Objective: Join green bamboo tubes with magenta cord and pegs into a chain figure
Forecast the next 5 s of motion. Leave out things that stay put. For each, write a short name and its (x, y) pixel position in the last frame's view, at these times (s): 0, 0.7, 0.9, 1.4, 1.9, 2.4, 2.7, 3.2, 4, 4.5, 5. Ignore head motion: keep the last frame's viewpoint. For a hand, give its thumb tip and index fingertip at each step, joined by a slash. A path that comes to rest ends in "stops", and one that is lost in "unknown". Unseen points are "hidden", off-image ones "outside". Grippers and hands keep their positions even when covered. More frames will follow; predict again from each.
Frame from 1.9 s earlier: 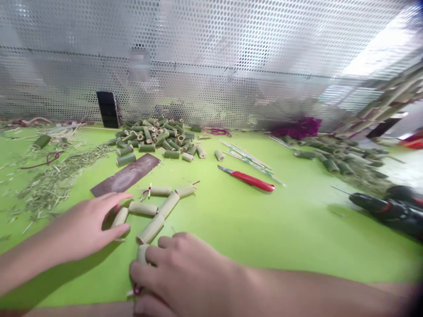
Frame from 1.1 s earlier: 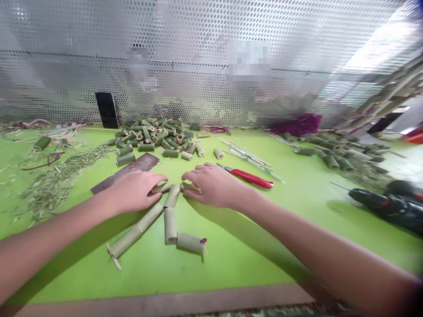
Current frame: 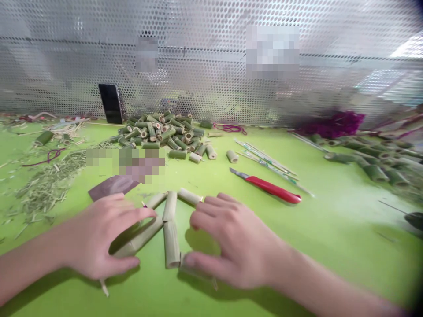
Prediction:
short pale bamboo tube: (195, 158) (195, 158) (195, 158) (195, 158) (195, 158) (184, 156) (175, 169) (173, 180) (173, 184) stops
left hand: (138, 250)/(155, 218) (132, 265)/(165, 221) (138, 250)/(159, 215) (133, 206)/(144, 198) (135, 217)/(148, 216) (132, 213)/(144, 211) (131, 213)/(144, 212) (134, 213)/(145, 215) (133, 213)/(145, 214) (134, 212)/(146, 213) (97, 160)/(102, 161)
right hand: (183, 247)/(198, 238) (198, 244)/(205, 242) (209, 239)/(205, 231) (218, 173)/(221, 182) (208, 161)/(208, 162) (182, 155)/(185, 157) (173, 163)/(176, 172) (172, 175)/(174, 178) (171, 176)/(174, 183) (205, 127)/(204, 135) (234, 133)/(241, 131)

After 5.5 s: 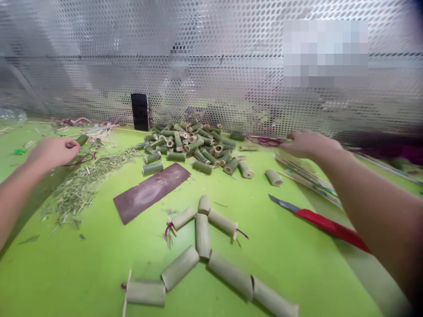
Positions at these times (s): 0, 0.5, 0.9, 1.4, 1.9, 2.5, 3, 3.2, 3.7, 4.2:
short magenta cord: (79, 159) (91, 158) (117, 167) (223, 203) (206, 200) (186, 182) (178, 179) (122, 152) (219, 242) (215, 225)
left hand: (82, 145)/(79, 150) (96, 149)/(88, 156) unknown
right hand: (279, 143)/(286, 139) (289, 147)/(298, 142) (279, 143)/(280, 140) (214, 209)/(225, 226) (231, 192)/(244, 212) (258, 166)/(284, 182) (254, 167)/(274, 181) (260, 156)/(270, 174) (237, 195)/(220, 206) (213, 268)/(227, 309)

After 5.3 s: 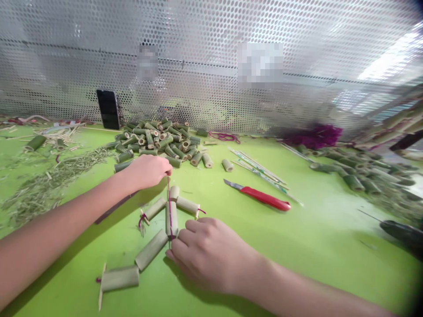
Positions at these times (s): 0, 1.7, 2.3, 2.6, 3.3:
long magenta cord: (225, 137) (225, 137) (225, 137) (227, 136) (235, 127)
left hand: (165, 171)/(168, 177) (75, 147)/(74, 143) (121, 186)/(128, 188) (127, 190)/(133, 196) (129, 194)/(137, 199)
right hand: (170, 251)/(185, 257) (220, 165)/(221, 161) (239, 150)/(241, 151) (238, 141)/(243, 140) (263, 88)/(251, 99)

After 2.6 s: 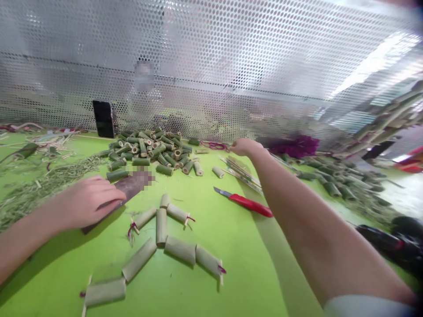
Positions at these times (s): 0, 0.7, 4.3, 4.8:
long magenta cord: (217, 145) (223, 137) (255, 162) (287, 155)
left hand: (118, 198)/(125, 203) (119, 201)/(128, 207) (235, 146)/(230, 157) (261, 109)/(255, 116)
right hand: (228, 150)/(232, 149) (246, 103)/(236, 112) unknown

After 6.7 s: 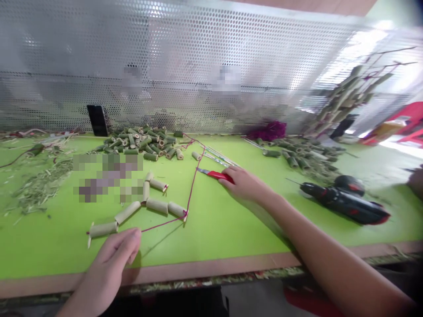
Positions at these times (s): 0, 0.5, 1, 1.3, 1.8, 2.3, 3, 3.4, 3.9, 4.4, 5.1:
long magenta cord: (196, 172) (198, 172) (211, 175) (209, 171) (209, 153) (221, 165) (174, 148) (205, 133) (208, 161) (170, 153) (160, 158)
red utility knife: (219, 176) (267, 185) (240, 236) (214, 205) (244, 172) (240, 170) (195, 157) (222, 139) (220, 158) (179, 150) (168, 158)
left hand: (139, 230)/(126, 263) (242, 287)/(230, 308) (176, 221)/(166, 251) (175, 222)/(163, 252) (198, 148)/(195, 169) (186, 131)/(173, 159) (138, 134)/(139, 166) (143, 215)/(144, 222) (161, 244)/(152, 267) (141, 211)/(143, 220) unknown
right hand: (219, 177)/(222, 182) (265, 189)/(262, 186) (242, 242)/(232, 228) (216, 213)/(212, 201) (238, 179)/(240, 171) (232, 173)/(231, 172) (194, 158)/(194, 154) (216, 144)/(218, 139) (214, 162)/(212, 147) (177, 150)/(178, 157) (166, 157)/(167, 161)

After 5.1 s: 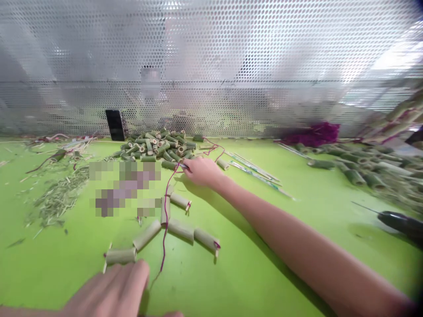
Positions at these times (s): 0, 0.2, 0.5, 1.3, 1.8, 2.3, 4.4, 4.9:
long magenta cord: (178, 167) (177, 166) (178, 163) (188, 160) (198, 159) (198, 158) (211, 145) (211, 145)
red utility knife: (188, 168) (186, 165) (189, 164) (196, 159) (203, 155) (203, 156) (243, 139) (232, 150)
right hand: (185, 167)/(186, 171) (186, 165)/(187, 170) (187, 163)/(188, 165) (194, 157)/(196, 160) (202, 151)/(203, 155) (202, 154)/(202, 155) (224, 138)/(228, 140) (217, 148)/(219, 146)

